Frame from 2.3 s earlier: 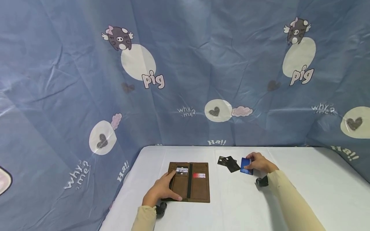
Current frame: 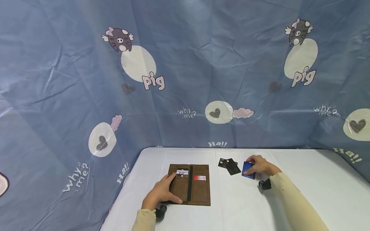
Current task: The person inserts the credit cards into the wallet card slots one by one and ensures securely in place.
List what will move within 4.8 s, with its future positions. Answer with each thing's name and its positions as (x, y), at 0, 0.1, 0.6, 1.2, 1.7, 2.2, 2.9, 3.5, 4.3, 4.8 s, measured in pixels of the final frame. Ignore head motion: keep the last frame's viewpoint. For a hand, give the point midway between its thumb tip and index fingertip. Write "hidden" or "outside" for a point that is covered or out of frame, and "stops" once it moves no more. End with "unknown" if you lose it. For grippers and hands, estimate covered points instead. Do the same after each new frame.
blue credit card: (249, 170) (249, 170) (249, 170) (251, 176) (250, 177) (250, 178) (252, 173) (253, 168) (247, 160) (240, 158)
right hand: (242, 168) (243, 168) (242, 169) (243, 172) (245, 175) (246, 178) (247, 169) (248, 164) (243, 156) (236, 154)

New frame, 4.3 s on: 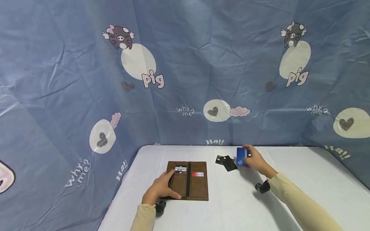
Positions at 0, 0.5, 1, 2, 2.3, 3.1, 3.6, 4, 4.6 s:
blue credit card: (243, 157) (236, 155) (231, 155) (215, 155) (209, 158) (200, 162) (197, 163) stops
right hand: (239, 154) (233, 151) (227, 150) (213, 151) (207, 154) (197, 159) stops

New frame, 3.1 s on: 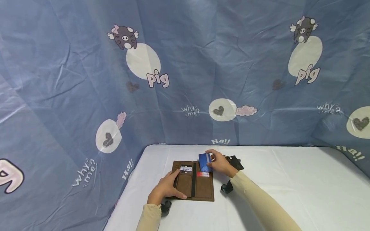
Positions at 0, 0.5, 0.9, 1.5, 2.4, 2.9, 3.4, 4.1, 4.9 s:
blue credit card: (205, 162) (203, 163) (202, 163) (203, 164) (204, 166) (203, 168) stops
right hand: (202, 159) (200, 160) (200, 160) (201, 160) (203, 163) (201, 167) (199, 172) (198, 178) (199, 178)

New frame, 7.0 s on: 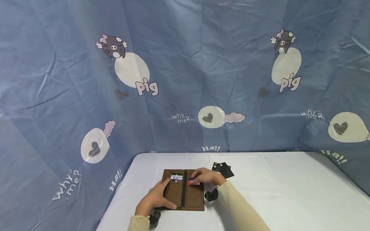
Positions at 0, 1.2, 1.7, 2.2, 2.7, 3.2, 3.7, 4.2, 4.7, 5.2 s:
right hand: (187, 182) (196, 163) (208, 160) (215, 162) (218, 164) (219, 165) (219, 166) (220, 167) stops

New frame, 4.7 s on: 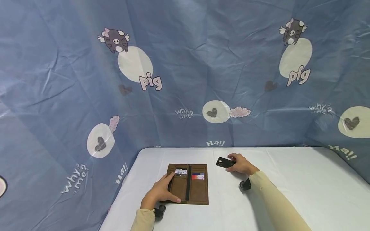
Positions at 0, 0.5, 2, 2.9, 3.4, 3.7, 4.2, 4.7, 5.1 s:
plain black chip card: (226, 163) (225, 162) (232, 155) (221, 157) (215, 158) (212, 158) (206, 161) (203, 163) (201, 164)
right hand: (224, 164) (224, 165) (230, 154) (218, 152) (212, 153) (209, 154) (205, 156) (201, 159) (198, 161)

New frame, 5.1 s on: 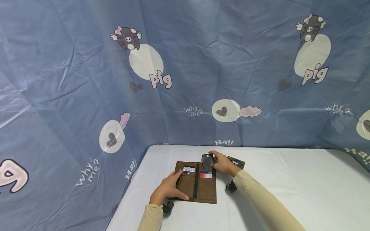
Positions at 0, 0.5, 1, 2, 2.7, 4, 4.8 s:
plain black chip card: (209, 162) (206, 164) (206, 163) (207, 166) (206, 168) stops
right hand: (206, 159) (203, 160) (204, 161) (204, 164) (204, 168) stops

